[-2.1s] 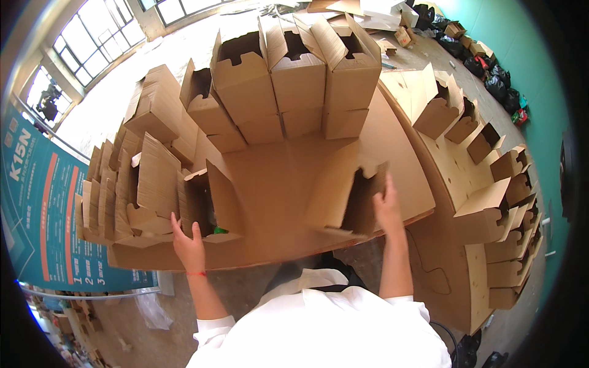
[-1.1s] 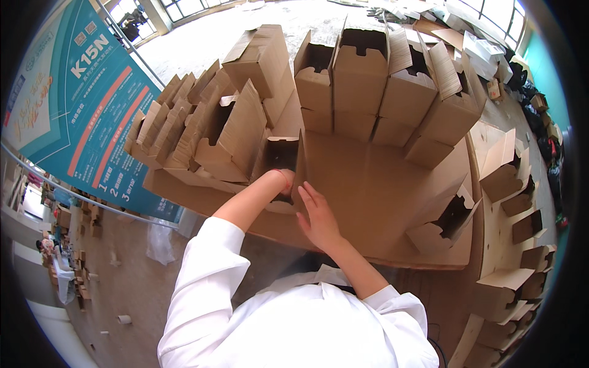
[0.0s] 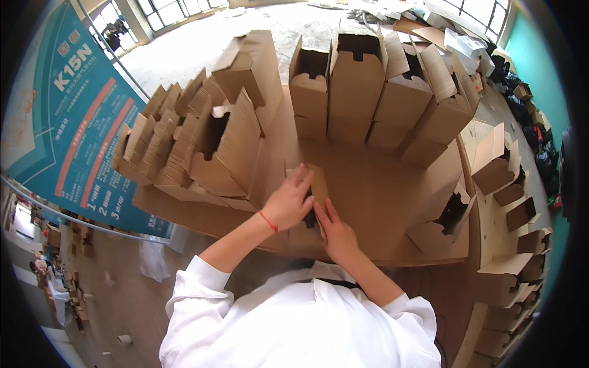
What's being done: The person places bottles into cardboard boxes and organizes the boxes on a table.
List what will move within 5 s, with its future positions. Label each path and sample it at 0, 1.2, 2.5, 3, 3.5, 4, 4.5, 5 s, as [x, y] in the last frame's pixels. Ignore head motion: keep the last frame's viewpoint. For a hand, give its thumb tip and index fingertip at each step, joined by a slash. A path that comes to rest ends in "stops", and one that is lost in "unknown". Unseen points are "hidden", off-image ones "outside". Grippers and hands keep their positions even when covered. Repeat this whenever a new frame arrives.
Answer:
small brown cardboard box: [444, 219] [395, 197] [394, 195] [394, 195] [394, 195] [394, 207] [392, 194] [385, 207]
small brown cardboard box: [306, 198] [322, 217] [321, 190] [320, 187] [345, 184] [354, 190] stops
clear bottle with green cap: [301, 198] [301, 198] [301, 198] [315, 188] [351, 201] [430, 213] [407, 216] [389, 197]
left hand: [309, 200]/[310, 172] [326, 261]/[335, 232] [316, 228]/[317, 225] [320, 204]/[307, 189] [342, 188]/[329, 178] [418, 206]/[401, 181] [408, 229]/[397, 199] [400, 196]/[383, 173]
right hand: [324, 231]/[317, 204] [391, 218]/[395, 204] [338, 226]/[339, 220] [329, 243]/[332, 221] [321, 242]/[326, 226] [403, 209]/[423, 183] [412, 225]/[414, 201] [393, 229]/[394, 224]

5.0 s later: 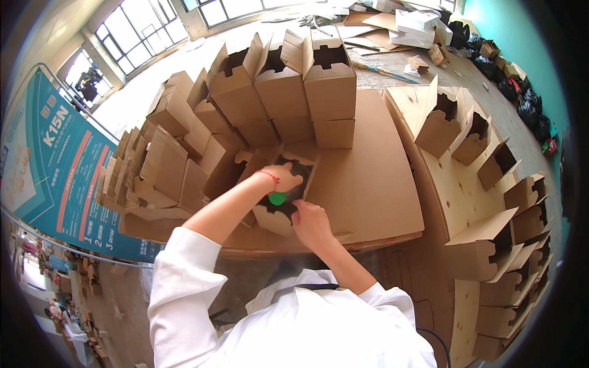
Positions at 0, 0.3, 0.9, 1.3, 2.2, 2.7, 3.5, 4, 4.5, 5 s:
small brown cardboard box: [285, 193] [292, 184] [308, 185] [303, 185] [306, 186] [337, 170] [347, 170] stops
small brown cardboard box: [232, 179] [232, 179] [232, 179] [232, 179] [232, 179] [232, 179] [232, 179] [238, 186] [251, 185] [249, 182]
clear bottle with green cap: [287, 184] [295, 184] [313, 185] hidden hidden hidden hidden hidden hidden hidden
left hand: [301, 180]/[288, 163] [303, 204]/[290, 180] [306, 196]/[301, 166] [295, 224]/[280, 190] [301, 232]/[299, 198] [329, 213]/[331, 182] [223, 184]/[213, 171] [222, 197]/[225, 193] [148, 178]/[150, 179] [173, 182]/[171, 176]
right hand: [295, 213]/[296, 208] [302, 213]/[301, 209] [312, 227]/[319, 202] [306, 211]/[307, 176] [305, 231]/[307, 196] [330, 210]/[337, 179] [287, 207]/[294, 178] [260, 197]/[265, 176] [277, 190]/[280, 172] [275, 191]/[278, 172]

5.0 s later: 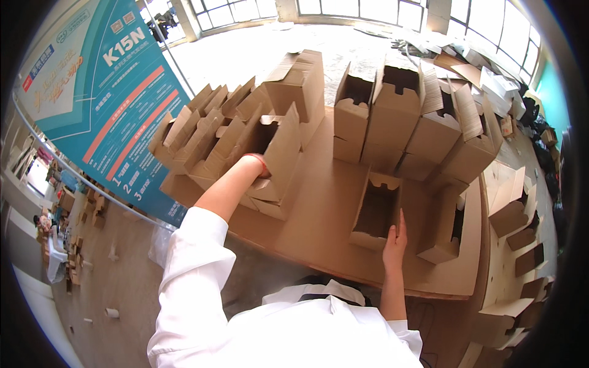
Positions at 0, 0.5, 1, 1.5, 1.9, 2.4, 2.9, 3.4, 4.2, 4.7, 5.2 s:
small brown cardboard box: [376, 210] [380, 212] [379, 213] [380, 212] [382, 213] [382, 213] [375, 206] [375, 205] [376, 198] [380, 193] [428, 213]
clear bottle with green cap: hidden hidden hidden [251, 127] [385, 156] [393, 212] [371, 201] [366, 200] hidden hidden hidden
left hand: [273, 167]/[270, 159] [281, 167]/[277, 158] [266, 162]/[260, 147] [245, 118]/[239, 108] [361, 152]/[365, 128] [391, 215]/[398, 205] [372, 227]/[376, 222] [371, 228]/[373, 227] [369, 236]/[365, 196] [362, 213]/[352, 192] [411, 225]/[402, 204]
right hand: [394, 226]/[400, 209] [394, 226]/[401, 209] [391, 227]/[400, 210] [392, 225]/[399, 209] [392, 226]/[400, 209] [392, 227]/[396, 213] [382, 232]/[387, 216] [382, 232]/[387, 216] [368, 233]/[376, 207] [365, 229]/[372, 212] [438, 242]/[454, 230]

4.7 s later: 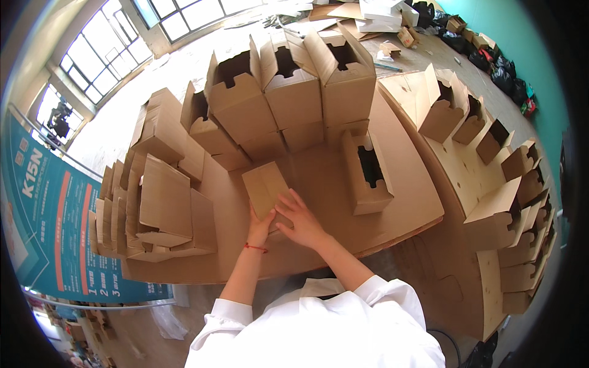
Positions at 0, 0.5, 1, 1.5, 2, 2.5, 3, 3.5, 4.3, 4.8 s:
small brown cardboard box: [367, 172] [367, 172] [373, 164] [381, 153] [383, 166] stops
small brown cardboard box: [267, 189] [332, 176] [343, 175] [347, 178] stops
small brown cardboard box: [161, 202] [161, 202] [161, 202] [161, 202] [163, 204] [180, 186] [303, 196] [300, 201] stops
small brown cardboard box: [193, 232] [193, 232] [193, 232] [193, 232] [193, 232] [193, 232] [193, 232] [185, 224] [225, 222] [225, 227]
left hand: [273, 210]/[256, 194] [327, 194]/[310, 177] [342, 192]/[323, 178] [226, 198]/[208, 186] [138, 222]/[135, 215] [162, 220]/[162, 207] [286, 212]/[280, 195] [187, 223]/[168, 219] [240, 239]/[240, 238] [227, 263]/[225, 264]
right hand: [279, 225]/[278, 206] [358, 198]/[368, 178] [377, 192]/[376, 170] [388, 177]/[387, 162] [221, 221]/[212, 197] [191, 214]/[203, 178] [320, 209]/[327, 190] [315, 221]/[336, 198] [256, 259]/[246, 243] [243, 267]/[231, 250]

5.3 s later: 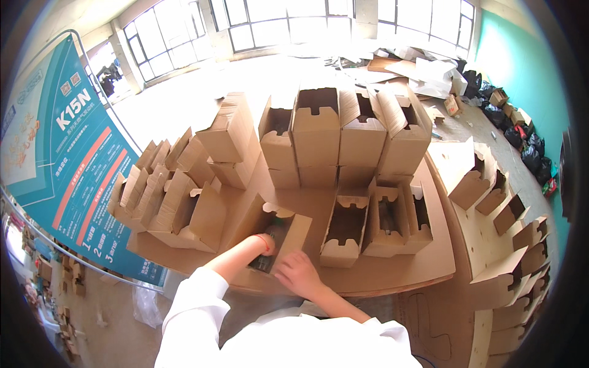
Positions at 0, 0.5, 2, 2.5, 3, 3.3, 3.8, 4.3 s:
small brown cardboard box: [344, 230] [344, 230] [336, 229] [336, 228] [338, 225] [338, 226] [352, 217] [358, 222]
clear bottle with green cap: [272, 239] [274, 234] [324, 234] [325, 221] hidden hidden hidden hidden
left hand: [268, 253]/[268, 250] [276, 251]/[270, 219] [337, 232]/[319, 215] [332, 246]/[331, 234] [339, 263]/[331, 234] [325, 249]/[316, 230] [341, 231]/[334, 224] [326, 259]/[323, 249]
right hand: [280, 276]/[280, 265] [283, 271]/[277, 258] [348, 251]/[354, 232] [345, 252]/[353, 230] [335, 264]/[337, 240] [337, 265]/[336, 245] [346, 257]/[349, 236] [330, 257]/[339, 231]

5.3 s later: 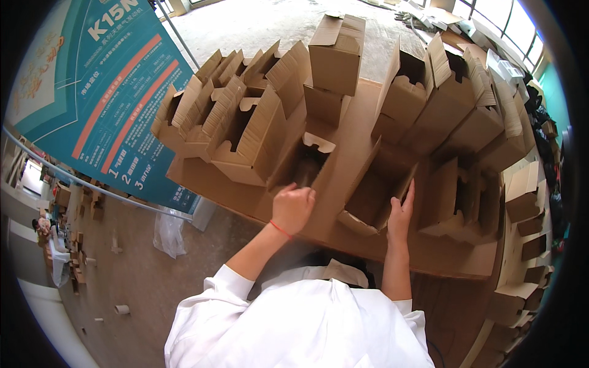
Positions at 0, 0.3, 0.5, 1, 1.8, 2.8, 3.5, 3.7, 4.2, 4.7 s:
small brown cardboard box: [377, 189] [375, 191] [377, 191] [374, 190] [367, 191] [375, 186] [370, 190] [374, 194] [373, 192] [405, 180]
small brown cardboard box: [304, 168] [308, 184] stops
clear bottle with green cap: [306, 170] [306, 170] [306, 170] [309, 174] [317, 184] [367, 193] [388, 205] [388, 205] hidden hidden
left hand: [314, 192]/[308, 194] [314, 187]/[312, 184] [309, 200]/[305, 200] [302, 208]/[296, 195] [288, 197]/[289, 166] [363, 213]/[362, 186] [357, 222]/[352, 179] [366, 214]/[367, 182] [370, 215]/[371, 189] [394, 201]/[388, 181]
right hand: [394, 199]/[411, 178] [390, 200]/[407, 178] [391, 201]/[408, 179] [390, 201]/[407, 179] [387, 204]/[401, 179] [390, 213]/[408, 187] [397, 171]/[399, 162] [385, 171]/[386, 170] [385, 171]/[394, 155] [395, 214]/[405, 199]

